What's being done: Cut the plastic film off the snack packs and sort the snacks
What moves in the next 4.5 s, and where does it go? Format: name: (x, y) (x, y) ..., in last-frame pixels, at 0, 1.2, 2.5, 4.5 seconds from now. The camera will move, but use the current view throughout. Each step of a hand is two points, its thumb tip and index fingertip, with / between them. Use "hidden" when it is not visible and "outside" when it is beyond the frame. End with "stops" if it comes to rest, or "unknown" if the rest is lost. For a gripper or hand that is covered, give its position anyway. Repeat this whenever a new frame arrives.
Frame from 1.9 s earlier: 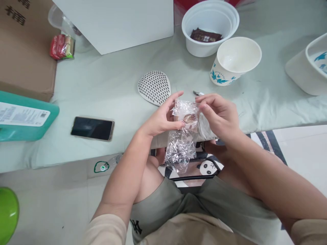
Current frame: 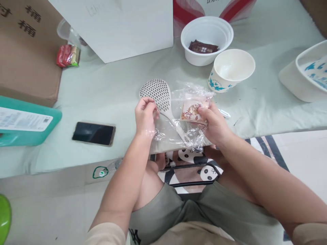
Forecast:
clear plastic film: (176, 122) (171, 123) (147, 112) (136, 98)
orange-brown and cream snack packs: (195, 111) (202, 101) (194, 121) (201, 36)
left hand: (157, 104)/(153, 103) (142, 89)/(143, 100) (143, 86)/(150, 100) (121, 82)/(134, 96)
right hand: (195, 108)/(197, 101) (209, 104)/(195, 105) (204, 103)/(183, 107) unknown

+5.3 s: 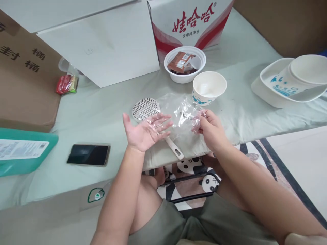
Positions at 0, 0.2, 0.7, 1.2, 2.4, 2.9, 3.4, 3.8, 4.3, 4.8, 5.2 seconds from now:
clear plastic film: (178, 116) (180, 118) (171, 120) (161, 128) (169, 121) (171, 124) (173, 123) (170, 125) (171, 126) (174, 136) (173, 130)
left hand: (125, 110)/(162, 115) (160, 121)/(164, 118) (136, 114)/(139, 114) (126, 112)/(128, 103) (134, 115)/(128, 104) (141, 117)/(138, 114) (146, 122)/(142, 116) (140, 120)/(138, 119) (140, 126)/(139, 127) (139, 120)/(138, 125) (141, 122)/(141, 126)
right hand: (192, 115)/(197, 119) (191, 115)/(197, 118) (204, 107)/(208, 104) (188, 119)/(178, 124) (202, 112)/(202, 103) (192, 122)/(193, 107) (196, 122)/(201, 100) (196, 123)/(191, 115) (202, 119)/(202, 117) (197, 132)/(204, 125) (197, 128)/(207, 125)

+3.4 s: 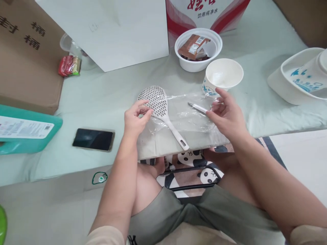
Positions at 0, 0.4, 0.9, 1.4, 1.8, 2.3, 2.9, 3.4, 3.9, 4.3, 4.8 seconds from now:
clear plastic film: (180, 113) (177, 114) (178, 115) (181, 126) (180, 119) (182, 121) (179, 129) (172, 134) (180, 141) (218, 110) (184, 145)
left hand: (152, 110)/(148, 103) (146, 107)/(143, 106) (146, 113)/(144, 114) (145, 107)/(144, 112) (148, 109)/(146, 113) (154, 120)/(151, 118) (152, 124)/(149, 122) (153, 119)/(144, 104) (151, 115)/(154, 115) (175, 136)/(172, 139) (185, 154)/(188, 151)
right hand: (205, 113)/(212, 90) (204, 114)/(200, 105) (211, 110)/(212, 109) (205, 122)/(212, 117) (205, 119)/(216, 117) (208, 116)/(210, 115) (204, 127)/(214, 130) (198, 165)/(198, 165) (203, 172)/(192, 173) (231, 108)/(210, 97) (190, 135)/(191, 142)

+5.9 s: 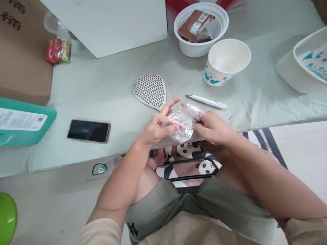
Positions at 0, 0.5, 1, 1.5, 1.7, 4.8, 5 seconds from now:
clear plastic film: (184, 122) (183, 124) (186, 120) (183, 122) (174, 114) hidden hidden
left hand: (179, 128)/(183, 127) (188, 131)/(184, 124) (184, 120)/(179, 124) (187, 124)/(185, 117) (180, 120)/(177, 109) (113, 102)/(116, 104) (136, 107)/(138, 109)
right hand: (195, 126)/(185, 119) (189, 139)/(191, 143) (185, 132)/(192, 137) (187, 133)/(189, 137) (189, 125)/(180, 117) unknown

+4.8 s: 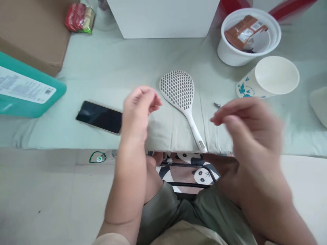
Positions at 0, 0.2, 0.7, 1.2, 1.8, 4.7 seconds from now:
white slotted spoon: (178, 91) (178, 91) (161, 88) (116, 57) (64, 16) hidden
left hand: (149, 92)/(153, 96) (166, 103)/(167, 105) (149, 94)/(150, 98) (107, 81)/(108, 84) (103, 85)/(102, 86) (99, 75)/(102, 84)

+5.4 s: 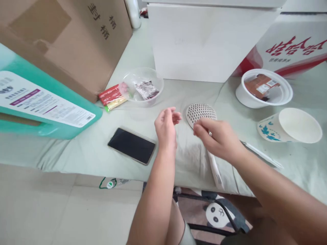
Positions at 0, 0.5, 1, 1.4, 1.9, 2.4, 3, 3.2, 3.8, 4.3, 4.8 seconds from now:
film-wrapped red and dark brown snack packs: (146, 90) (146, 90) (153, 88) (220, 108) (229, 133) (235, 132) (244, 153) (241, 149) (241, 140) (230, 136) (228, 133)
left hand: (170, 107)/(176, 111) (147, 112)/(151, 116) (157, 112)/(162, 116) (209, 107)/(214, 114) (256, 134)/(244, 128) (263, 160)/(257, 141) (267, 172)/(255, 141) (260, 157)/(253, 138) (254, 143)/(247, 129) (238, 141)/(234, 131) (234, 143)/(236, 130)
right hand: (196, 127)/(197, 137) (138, 101)/(144, 104) (155, 84)/(148, 74) (234, 124)/(241, 119) (247, 160)/(258, 155) (248, 157)/(247, 156) (268, 156)/(258, 150) (253, 158)/(243, 142) (239, 156)/(245, 140) (261, 154)/(261, 144) (268, 154)/(261, 150)

